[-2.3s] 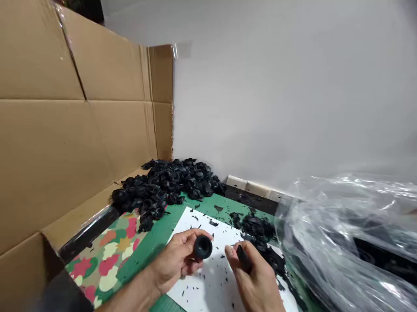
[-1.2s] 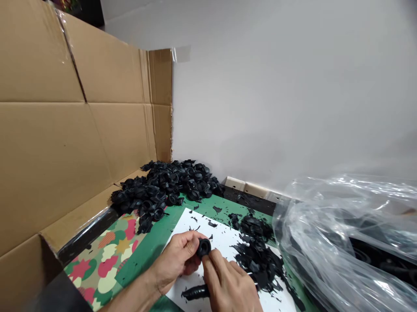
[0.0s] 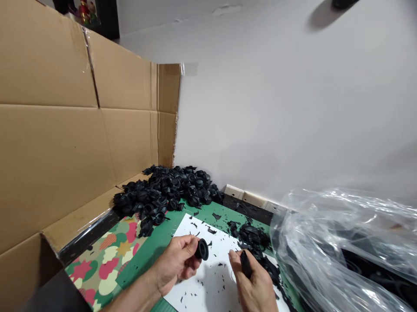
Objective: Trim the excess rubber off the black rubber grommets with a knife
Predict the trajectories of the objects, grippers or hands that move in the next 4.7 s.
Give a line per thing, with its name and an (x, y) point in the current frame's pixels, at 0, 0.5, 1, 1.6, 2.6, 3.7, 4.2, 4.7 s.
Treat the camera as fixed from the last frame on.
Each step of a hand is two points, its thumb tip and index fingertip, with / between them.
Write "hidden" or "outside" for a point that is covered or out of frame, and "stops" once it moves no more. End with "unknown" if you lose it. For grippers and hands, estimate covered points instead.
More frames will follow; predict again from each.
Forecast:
black-handled trimming knife: (246, 263) (243, 262) (247, 266) (247, 264) (234, 267) hidden (257, 259) (259, 260)
round black rubber grommet: (202, 250) (203, 248) (194, 244) (185, 239) (192, 247) hidden hidden hidden
left hand: (201, 236)/(200, 253) (203, 238)/(205, 243) (187, 226)/(195, 226) (183, 234)/(181, 231) (193, 237)/(189, 237) (167, 226)/(165, 228) (210, 233)/(200, 240) (209, 233)/(199, 240)
right hand: (230, 250)/(239, 271) (229, 249)/(233, 264) (233, 251)/(238, 269) (232, 254)/(235, 267) (220, 256)/(220, 265) unknown

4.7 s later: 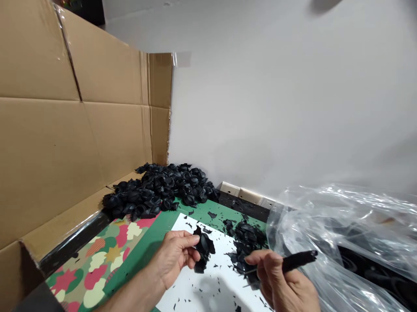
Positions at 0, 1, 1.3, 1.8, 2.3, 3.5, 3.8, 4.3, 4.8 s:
black-handled trimming knife: (255, 262) (261, 265) (258, 265) (272, 260) (257, 265) (257, 266) (274, 261) (267, 262) (244, 264)
ribbed black rubber grommet: (203, 247) (210, 259) (209, 259) (204, 253) (207, 254) (212, 266) (208, 260) (196, 248) (196, 252)
ragged flap of excess black rubber: hidden hidden hidden hidden hidden hidden (214, 281) (211, 267) (210, 273)
left hand: (203, 236)/(193, 244) (213, 256)/(206, 257) (212, 259)/(204, 255) (204, 246)/(194, 239) (210, 250)/(199, 243) (215, 269)/(205, 252) (209, 255)/(203, 244) (202, 259)/(198, 236) (202, 268)/(199, 241)

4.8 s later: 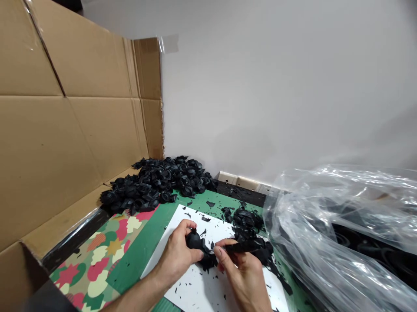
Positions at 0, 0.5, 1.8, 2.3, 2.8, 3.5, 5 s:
black-handled trimming knife: (240, 248) (229, 251) (247, 243) (258, 247) (234, 276) (253, 250) (249, 266)
ragged flap of excess black rubber: (208, 259) (208, 258) (208, 254) (208, 255) (208, 256) (207, 247) (206, 249)
left hand: (200, 255)/(197, 231) (199, 255)/(200, 231) (200, 255)/(197, 236) (205, 253)/(196, 234) (205, 258)/(197, 237) (201, 246)/(192, 229) (199, 247)/(191, 229)
right hand: (218, 247)/(216, 251) (215, 247)/(210, 250) (234, 238)/(231, 243) (234, 242)/(232, 242) (223, 252)/(218, 256) (229, 245)/(226, 249) (222, 254)/(218, 259)

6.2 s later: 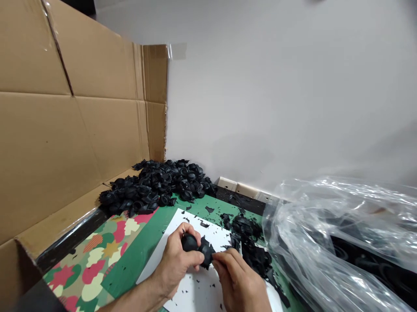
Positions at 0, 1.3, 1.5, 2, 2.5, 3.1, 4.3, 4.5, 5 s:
ribbed black rubber grommet: (190, 244) (192, 244) (193, 243) (196, 240) (200, 251) (200, 255) (203, 238) (200, 237) (202, 246)
ragged flap of excess black rubber: (206, 253) (211, 259) (211, 260) (209, 260) hidden hidden (220, 253) (215, 249) hidden
left hand: (202, 257)/(196, 240) (207, 257)/(199, 241) (210, 256)/(201, 243) (209, 241)/(203, 235) (209, 259)/(206, 244) (201, 261)/(207, 263) (208, 240)/(205, 228) (202, 227)/(202, 228) (203, 237)/(201, 238)
right hand: (217, 260)/(211, 263) (230, 253)/(226, 257) (227, 254)/(225, 261) (228, 252)/(223, 257) (213, 252)/(211, 253) (212, 248)/(212, 259) (234, 234)/(232, 239) (222, 242)/(221, 232) (210, 245)/(210, 245)

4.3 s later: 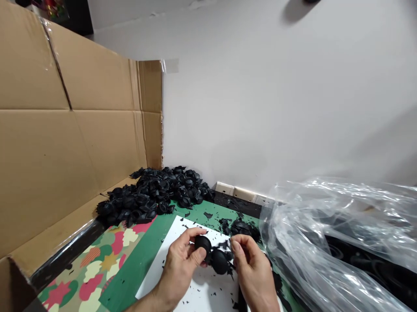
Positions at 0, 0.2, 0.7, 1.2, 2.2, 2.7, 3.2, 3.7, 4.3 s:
ribbed black rubber grommet: (202, 245) (199, 244) (202, 253) (202, 256) (205, 261) (204, 259) (206, 270) (202, 250) (199, 252)
ragged flap of excess black rubber: (220, 260) (214, 256) hidden hidden (230, 262) hidden hidden hidden hidden
left hand: (208, 247)/(204, 235) (201, 234)/(201, 235) (202, 244)/(200, 246) (212, 269)/(213, 256) (220, 274)/(214, 257) (212, 272)/(212, 253) (214, 278)/(215, 262) (203, 250)/(207, 241) (203, 253)/(202, 239)
right hand: (233, 240)/(232, 245) (222, 248)/(220, 238) (210, 252)/(210, 253) (211, 253)/(210, 259) (236, 239)/(234, 248) (217, 254)/(211, 254) (233, 245)/(231, 256) (217, 247)/(210, 255) (214, 257)/(216, 270)

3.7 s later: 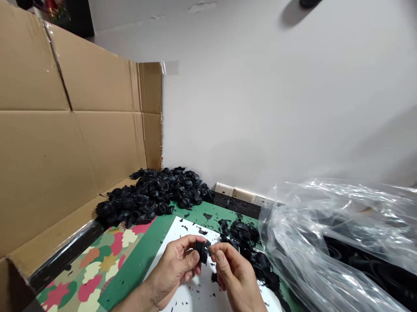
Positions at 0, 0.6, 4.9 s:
ribbed black rubber grommet: (201, 251) (199, 253) (214, 267)
left hand: (203, 251)/(206, 242) (202, 254)/(201, 240) (215, 280)/(215, 256)
right hand: (216, 248)/(209, 256) (213, 258)/(215, 271) (254, 256)/(247, 273)

